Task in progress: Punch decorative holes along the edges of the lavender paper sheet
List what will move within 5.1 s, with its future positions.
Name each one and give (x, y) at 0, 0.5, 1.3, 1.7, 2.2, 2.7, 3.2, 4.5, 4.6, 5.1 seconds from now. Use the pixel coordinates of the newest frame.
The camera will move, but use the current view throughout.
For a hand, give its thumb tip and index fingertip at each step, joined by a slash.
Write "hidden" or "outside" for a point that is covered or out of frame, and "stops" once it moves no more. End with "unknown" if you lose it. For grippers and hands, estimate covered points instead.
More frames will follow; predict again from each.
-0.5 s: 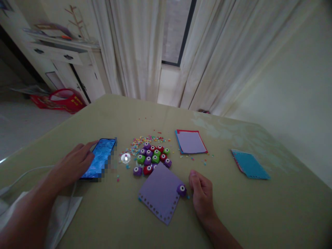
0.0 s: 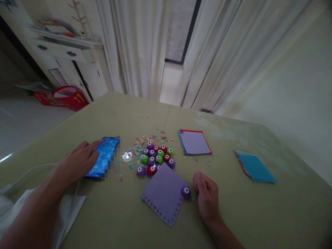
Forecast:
left hand: (98, 151)/(107, 142) (98, 154)/(107, 142) (97, 155)/(108, 143) (97, 150)/(104, 140) (97, 163)/(99, 142) (98, 160)/(95, 145) (97, 157)/(98, 146) (97, 147)/(103, 133) (99, 148)/(103, 134) (114, 155)/(102, 139)

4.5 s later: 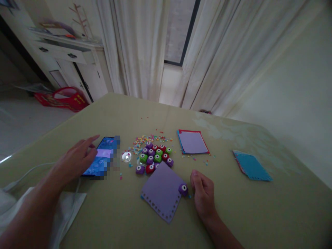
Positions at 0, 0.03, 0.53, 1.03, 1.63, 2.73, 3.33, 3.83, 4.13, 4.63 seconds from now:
lavender paper sheet with punched edges: (163, 191) (163, 191) (163, 191) (163, 191) (168, 187) (169, 189) (178, 209) (177, 207) (178, 206) (178, 205)
purple craft punch: (183, 189) (183, 189) (183, 189) (183, 189) (195, 178) (211, 169) stops
purple craft punch: (170, 162) (170, 162) (170, 162) (170, 162) (170, 162) (196, 184) (202, 190) (203, 188) stops
left hand: (98, 147)/(103, 133) (100, 147)/(103, 134) (114, 154)/(103, 139) unknown
right hand: (195, 171)/(198, 189) (195, 171)/(198, 188) (195, 170)/(198, 188) (185, 180)/(188, 183) (195, 182)/(193, 176) (194, 184)/(192, 178) (198, 195)/(199, 189) (202, 193)/(199, 184) (198, 194)/(198, 185) (198, 193)/(198, 186)

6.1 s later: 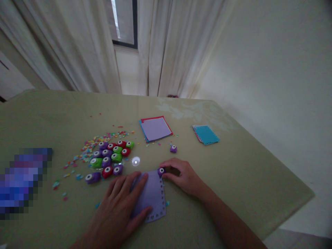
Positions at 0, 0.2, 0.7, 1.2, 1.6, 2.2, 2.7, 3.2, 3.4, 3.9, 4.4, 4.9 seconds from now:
purple craft punch: (161, 172) (161, 172) (161, 172) (161, 171) (160, 172) (161, 172) (161, 172) hidden hidden hidden hidden (174, 155)
left hand: (146, 202)/(148, 176) (146, 203)/(148, 176) (147, 203)/(148, 175) (146, 204)/(148, 176) (146, 203)/(148, 175) (146, 203)/(148, 175) (147, 202)/(149, 175) (182, 151)/(182, 144) (188, 147)/(189, 147) (186, 153)/(188, 163) (182, 164)/(184, 155) (145, 192)/(155, 177)

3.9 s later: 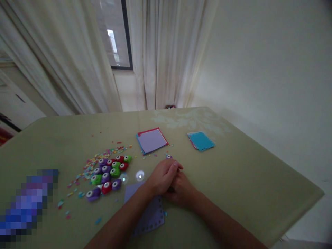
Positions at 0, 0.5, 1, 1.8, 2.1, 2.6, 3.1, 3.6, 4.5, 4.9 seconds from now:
lavender paper sheet with punched edges: (144, 207) (144, 207) (140, 206) (142, 208) (142, 198) (139, 193) (138, 192) (137, 191) (137, 188) (140, 187)
purple craft punch: (117, 184) (117, 184) (117, 184) (143, 173) (163, 178) (161, 186) (160, 186) (159, 188) (158, 190) (159, 191)
left hand: (177, 162)/(182, 171) (174, 173)/(176, 163) (143, 206)/(152, 189) (150, 234)/(153, 214) (146, 219)/(150, 192) (144, 207)/(147, 188) (143, 207)/(146, 185) (144, 207)/(146, 185) (144, 203)/(147, 181) (144, 201)/(146, 179)

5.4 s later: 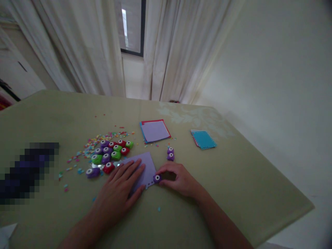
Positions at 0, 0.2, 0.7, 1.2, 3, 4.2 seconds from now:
lavender paper sheet with punched edges: (139, 172) (139, 172) (139, 172) (139, 172) (139, 173) (136, 187)
purple craft punch: (157, 178) (159, 178) (157, 176) (157, 177) hidden (167, 159)
red craft punch: (125, 151) (125, 151) (125, 151) (125, 151) (125, 151) (135, 155)
left hand: (142, 185)/(146, 165) (141, 185)/(145, 165) (142, 185)/(145, 165) (142, 185)/(146, 165) (163, 166)/(168, 153) (140, 202)/(146, 177)
right hand: (158, 183)/(155, 176) (159, 182)/(156, 175) (158, 180)/(155, 173) (158, 181)/(155, 173) (153, 167)/(159, 168) (137, 157)/(132, 154)

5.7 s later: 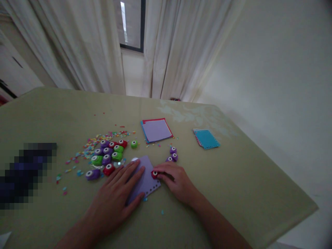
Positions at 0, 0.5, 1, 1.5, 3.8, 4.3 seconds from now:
lavender paper sheet with punched edges: (139, 180) (140, 178) (139, 179) (137, 185) (135, 184) (134, 184)
left hand: (141, 192)/(146, 168) (140, 191)/(145, 167) (140, 190)/(145, 166) (146, 175)/(146, 161) (156, 166)/(164, 154) (140, 189)/(149, 169)
right hand: (157, 176)/(151, 171) (158, 178)/(152, 174) (158, 177)/(154, 171) (154, 172)/(158, 172) unknown

